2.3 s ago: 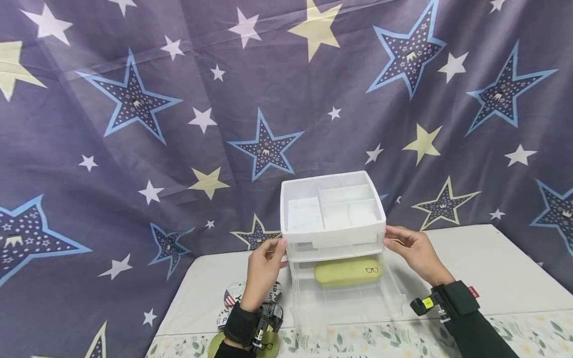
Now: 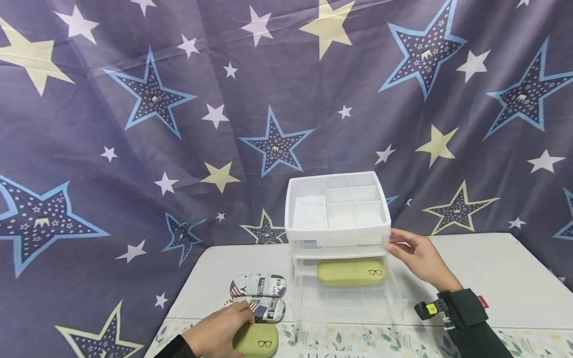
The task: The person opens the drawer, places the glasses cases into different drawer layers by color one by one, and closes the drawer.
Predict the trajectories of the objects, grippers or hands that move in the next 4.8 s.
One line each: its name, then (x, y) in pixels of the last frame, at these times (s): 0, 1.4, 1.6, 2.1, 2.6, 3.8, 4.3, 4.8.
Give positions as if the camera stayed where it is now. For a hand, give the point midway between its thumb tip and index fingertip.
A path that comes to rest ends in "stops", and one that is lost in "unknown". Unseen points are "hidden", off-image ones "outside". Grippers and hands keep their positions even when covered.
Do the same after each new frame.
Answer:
green glasses case: (247, 340) (256, 283) (268, 276) (301, 272) (322, 267) (353, 280) (359, 287) (358, 291)
left hand: (239, 340) (249, 284) (259, 278) (291, 272) (311, 268) (343, 282) (347, 289) (347, 290)

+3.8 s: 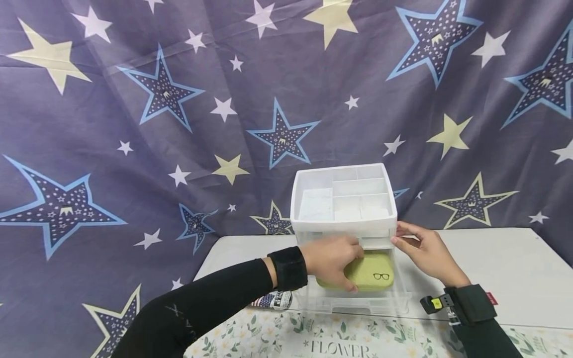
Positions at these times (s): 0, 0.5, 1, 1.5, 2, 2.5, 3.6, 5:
green glasses case: (357, 272) (363, 280) (362, 283) stops
left hand: (346, 274) (351, 281) (351, 283) (352, 284) (351, 284) (348, 282) (345, 300) (345, 301)

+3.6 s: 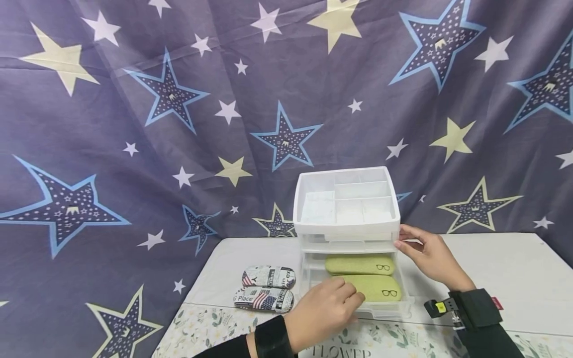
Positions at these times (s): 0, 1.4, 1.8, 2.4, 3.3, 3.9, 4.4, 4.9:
green glasses case: (364, 288) (364, 288) (364, 288) (360, 287) (360, 278) (360, 269) (358, 266) (358, 263)
clear plastic drawer: (355, 289) (354, 291) (354, 290) (353, 289) (352, 282) (351, 276) (349, 273) (349, 270)
left hand: (347, 303) (347, 303) (345, 302) (344, 300) (343, 290) (344, 282) (342, 276) (342, 271)

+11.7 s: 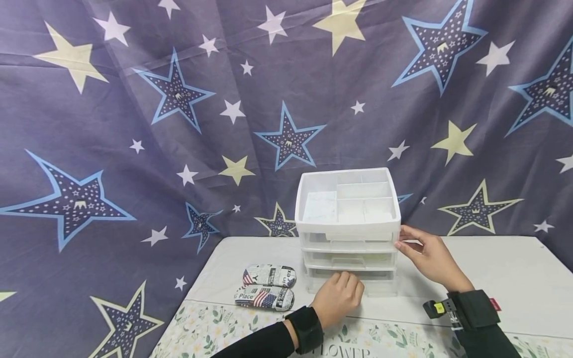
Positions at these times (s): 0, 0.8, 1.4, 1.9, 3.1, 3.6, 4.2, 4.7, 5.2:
clear plastic drawer: (351, 282) (352, 290) (353, 294) (354, 296) (354, 300) stops
left hand: (343, 280) (347, 293) (347, 300) (346, 304) (346, 313) (347, 318) (346, 321) (347, 322) (333, 328)

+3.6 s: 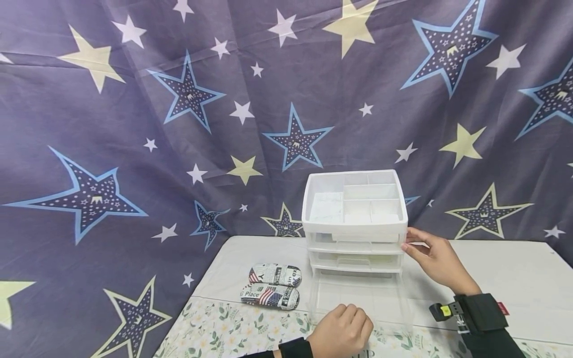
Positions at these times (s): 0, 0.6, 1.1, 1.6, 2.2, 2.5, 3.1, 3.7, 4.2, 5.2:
left hand: (352, 318) (352, 320) (353, 322) (338, 327) (300, 313) (285, 302) (270, 296) (266, 297) (264, 301) (268, 291)

